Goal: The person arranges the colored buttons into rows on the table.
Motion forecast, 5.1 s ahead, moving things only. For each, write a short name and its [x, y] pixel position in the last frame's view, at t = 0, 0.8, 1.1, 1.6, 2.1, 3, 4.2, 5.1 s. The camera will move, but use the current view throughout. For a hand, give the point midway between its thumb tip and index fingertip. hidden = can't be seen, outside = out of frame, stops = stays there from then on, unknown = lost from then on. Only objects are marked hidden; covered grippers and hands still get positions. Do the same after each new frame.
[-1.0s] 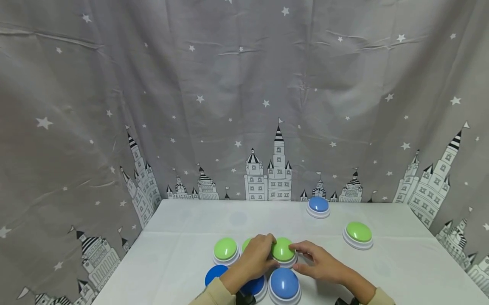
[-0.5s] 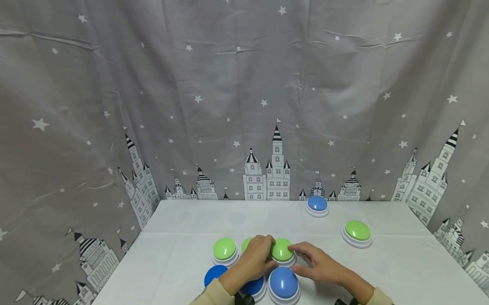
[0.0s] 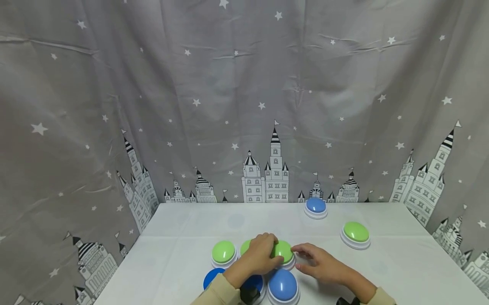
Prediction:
green button with white base: [356, 235] [356, 235] [356, 235] [356, 235] [354, 234] [342, 236] [323, 245] [317, 277]
left hand: [272, 251] [299, 240] [307, 239] [320, 234] [335, 240] [327, 235] [309, 245] [303, 277]
right hand: [283, 256] [309, 238] [321, 230] [341, 225] [348, 228] [341, 235] [325, 246] [316, 276]

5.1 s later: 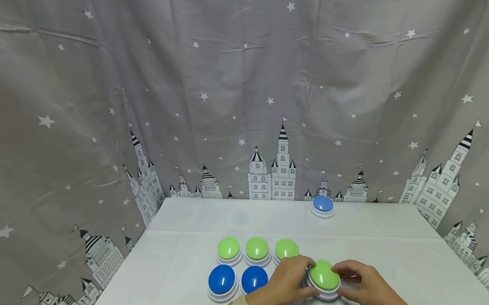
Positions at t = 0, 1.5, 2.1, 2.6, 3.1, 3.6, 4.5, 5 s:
green button with white base: [324, 279] [325, 290] stops
left hand: [310, 277] [307, 289] [306, 261] [303, 234] [301, 227] [304, 223] [307, 213] [301, 214]
right hand: [323, 277] [324, 290] [322, 258] [320, 223] [317, 207] [315, 206] [314, 207] [314, 211]

